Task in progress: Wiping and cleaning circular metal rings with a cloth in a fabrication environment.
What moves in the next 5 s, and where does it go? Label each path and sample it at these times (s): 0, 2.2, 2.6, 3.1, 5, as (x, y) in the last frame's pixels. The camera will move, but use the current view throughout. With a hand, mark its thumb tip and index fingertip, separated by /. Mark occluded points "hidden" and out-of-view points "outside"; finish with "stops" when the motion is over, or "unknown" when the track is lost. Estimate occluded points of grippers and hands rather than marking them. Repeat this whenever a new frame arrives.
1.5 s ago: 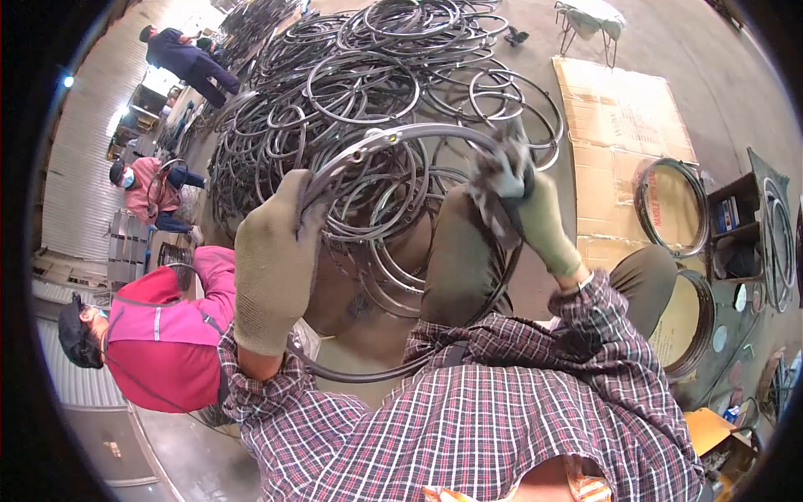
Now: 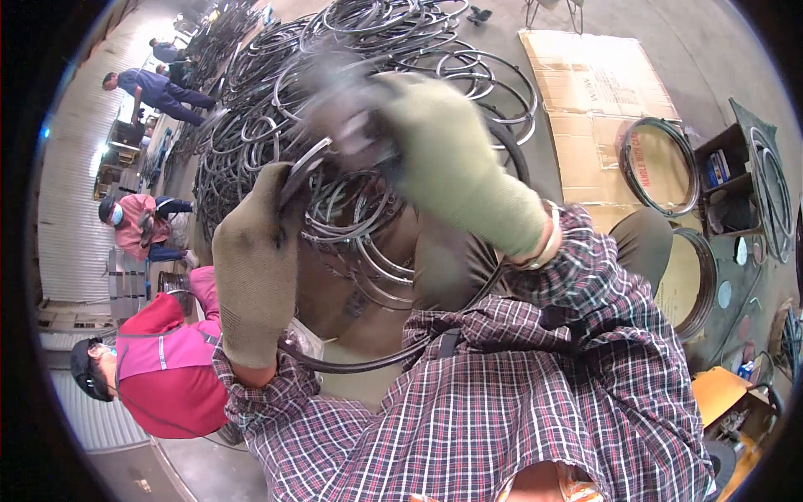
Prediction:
dark metal ring: (395, 238) (390, 196) (388, 201) (390, 204) (367, 170)
gray wiping cloth: (345, 113) (467, 40) (503, 114) (512, 131) (348, 89)
left hand: (291, 196)/(290, 170) (301, 130)/(305, 105) (269, 163)/(266, 125) (284, 157)/(281, 107) (337, 162)/(310, 134)
right hand: (399, 149)/(383, 109) (420, 144)/(412, 77) (486, 118)/(498, 95) (502, 131)/(511, 119) (400, 82)/(356, 47)

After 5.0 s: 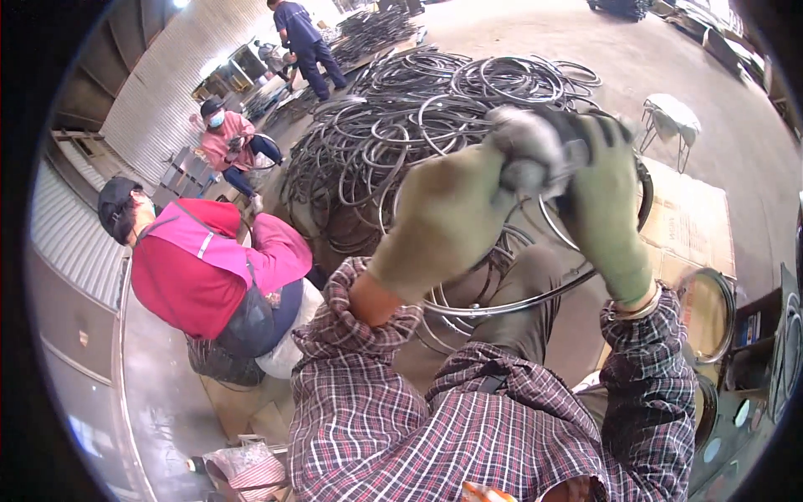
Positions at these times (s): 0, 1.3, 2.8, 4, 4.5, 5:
dark metal ring: (527, 213) (530, 217) (527, 227) (523, 228) (525, 241) (553, 191)
gray wiping cloth: (533, 151) (596, 241) (591, 202) (611, 261) (595, 273) (688, 262)
left hand: (518, 197)/(510, 167) (507, 144)/(500, 129) (473, 162)/(468, 147) (449, 157)/(449, 133) (505, 155)/(474, 112) (404, 144)/(408, 127)
right hand: (566, 166)/(554, 127) (599, 229)/(608, 218) (597, 192)/(606, 174) (591, 256)/(588, 246) (579, 281)/(581, 270) (714, 287)/(714, 273)

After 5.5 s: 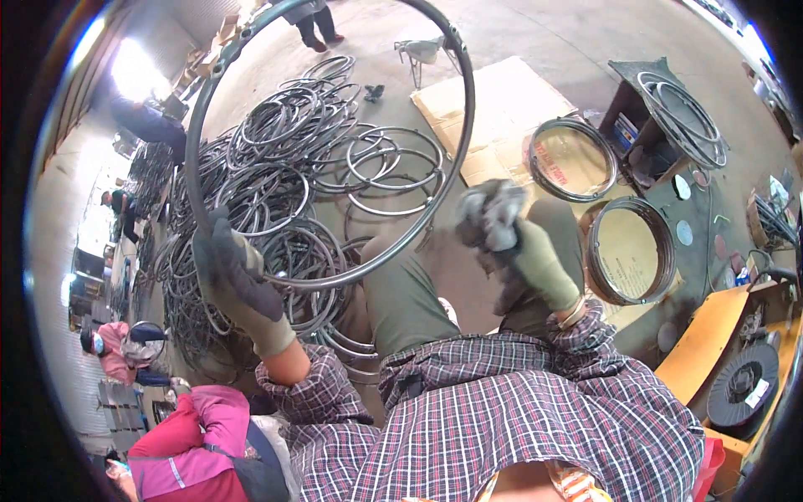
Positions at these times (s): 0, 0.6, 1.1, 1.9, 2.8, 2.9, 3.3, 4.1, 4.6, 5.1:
dark metal ring: (330, 136) (522, 106) (574, 148) (618, 191) (625, 255) (620, 260) (629, 243) (649, 260) (634, 265) (635, 264)
gray wiping cloth: (492, 220) (499, 302) (515, 315) (564, 307) stops
left hand: (217, 234)/(227, 214) (379, 128)/(394, 112) (480, 136)/(492, 132) (536, 162)/(544, 162) (593, 216)/(597, 214) (593, 222)/(596, 210) (569, 207)/(562, 196) (581, 222)/(584, 219) (587, 228)/(589, 228) (588, 230)/(590, 232)
right hand: (506, 237)/(506, 221) (523, 328)/(511, 294) (544, 356)/(531, 314) (628, 275)/(631, 267) (626, 318)/(615, 326) (621, 325)/(609, 331) (630, 315)/(625, 312) (635, 305)/(627, 303) (623, 312)/(618, 310) (622, 309)/(617, 307)

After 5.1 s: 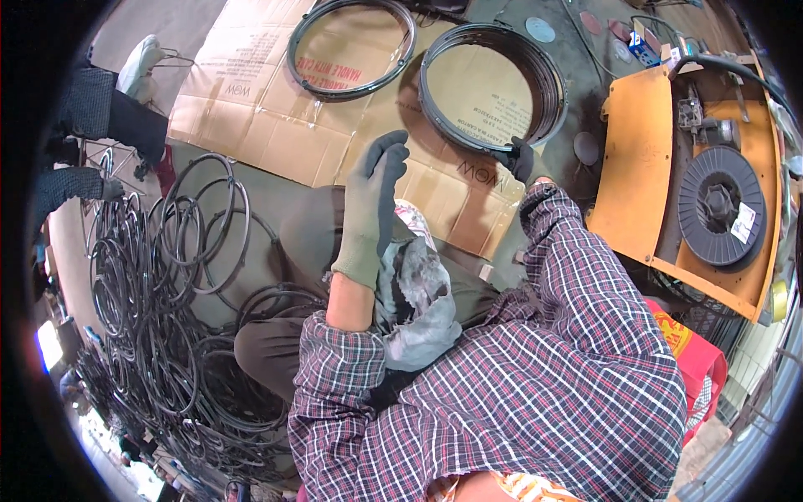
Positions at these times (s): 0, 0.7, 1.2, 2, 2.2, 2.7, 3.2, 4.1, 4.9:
gray wiping cloth: (415, 304) (415, 304) (415, 304) (415, 304) (415, 304) (415, 304) (415, 304) (371, 296) (371, 284)
left hand: (395, 147)/(403, 136) (396, 143)/(406, 132) (403, 136)/(413, 130) (401, 136)/(413, 128) (393, 136)/(404, 125) (388, 136)/(400, 124) (398, 133)/(407, 121) (245, 283)/(240, 242) outside
right hand: (510, 141)/(503, 141) (484, 138)/(485, 124) (479, 142)/(477, 142) (480, 139)/(479, 140) (480, 139)/(479, 140) (484, 137)/(484, 139) (487, 137)/(485, 136) (386, 271)/(351, 234) (391, 238)/(372, 212)

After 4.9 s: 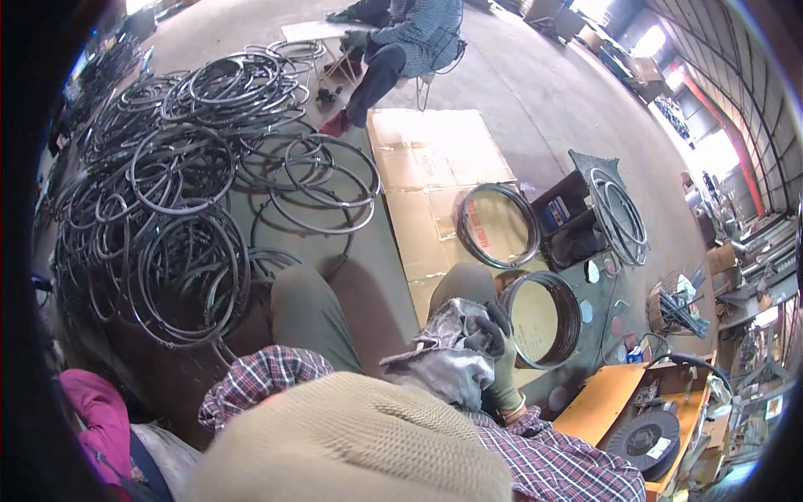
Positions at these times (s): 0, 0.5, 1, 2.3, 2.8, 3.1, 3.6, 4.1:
gray wiping cloth: (452, 351) (451, 355) (445, 373) (427, 257) (400, 265) stops
right hand: (468, 343)/(479, 320) (472, 346)/(483, 324) (476, 377)/(468, 359) (449, 265)/(445, 259) (426, 255)/(419, 257) (429, 257)/(423, 259) (425, 261)/(423, 262) (414, 263)/(414, 263)

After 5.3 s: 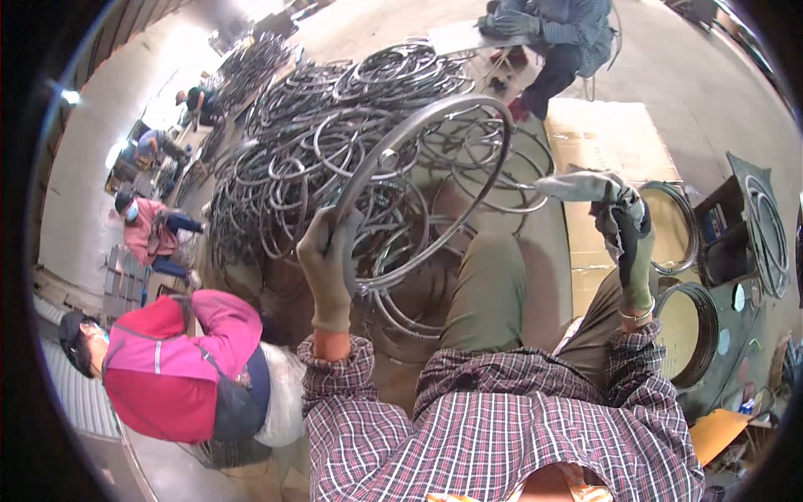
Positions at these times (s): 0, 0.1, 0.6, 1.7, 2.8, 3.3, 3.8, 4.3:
gray wiping cloth: (606, 203) (633, 187) (618, 237) (631, 247) (578, 174) (616, 160) (581, 143) (527, 162)
dark metal ring: (423, 195) (446, 184) (542, 203) (555, 247) (608, 241) (611, 241) (578, 244) (532, 260)
left hand: (344, 223)/(345, 211) (370, 211)/(365, 201) (534, 163)/(522, 128) (537, 216)/(544, 227) (524, 255)/(525, 268) (509, 274)/(513, 287) (475, 284)/(483, 303) (374, 272)/(413, 263)
right hand: (614, 210)/(609, 202) (638, 203)/(641, 182) (599, 246)/(625, 209) (627, 255)/(647, 227) (584, 212)/(589, 183) (611, 179)/(614, 158) (590, 176)/(590, 162) (530, 171)/(532, 140)

